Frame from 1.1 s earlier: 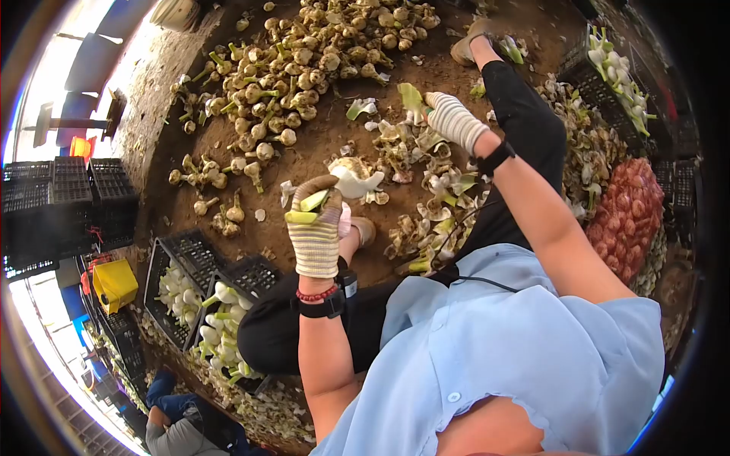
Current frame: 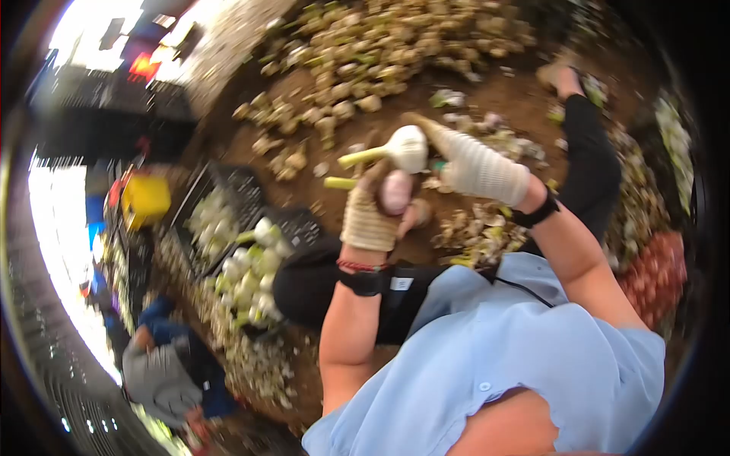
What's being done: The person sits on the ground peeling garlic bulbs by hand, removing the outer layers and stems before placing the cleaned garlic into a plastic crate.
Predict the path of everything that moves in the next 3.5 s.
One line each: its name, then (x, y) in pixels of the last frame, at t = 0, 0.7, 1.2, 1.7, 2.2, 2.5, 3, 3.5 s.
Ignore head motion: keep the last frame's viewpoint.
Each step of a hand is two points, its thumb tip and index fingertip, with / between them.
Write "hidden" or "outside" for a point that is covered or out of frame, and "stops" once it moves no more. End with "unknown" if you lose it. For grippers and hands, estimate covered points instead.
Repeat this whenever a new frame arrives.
peeled white garlic bulb: (407, 148) (264, 232) stops
peeled pinkish garlic bulb: (396, 190) (238, 290) (252, 292) stops
unpeeled garlic bulb with stem: hidden hidden hidden hidden (408, 119) (428, 125) (439, 129) (437, 131)
small knife with red and green handle: hidden hidden hidden hidden (456, 129) (449, 112) (474, 118) (464, 119)
left hand: (391, 174)/(388, 158) (198, 287)/(211, 279) (336, 131)/(343, 125) (362, 137)/(360, 134) (426, 134)/(397, 107) (429, 157)/(413, 114) (447, 155)/(424, 114) (449, 153)/(424, 113)
right hand: (436, 165)/(410, 122) (454, 154)/(445, 147) (444, 186)/(445, 181) (429, 41)/(421, 38) (444, 121)/(437, 104) (435, 102)/(424, 99) (467, 115)/(457, 101) (450, 114)/(445, 106)

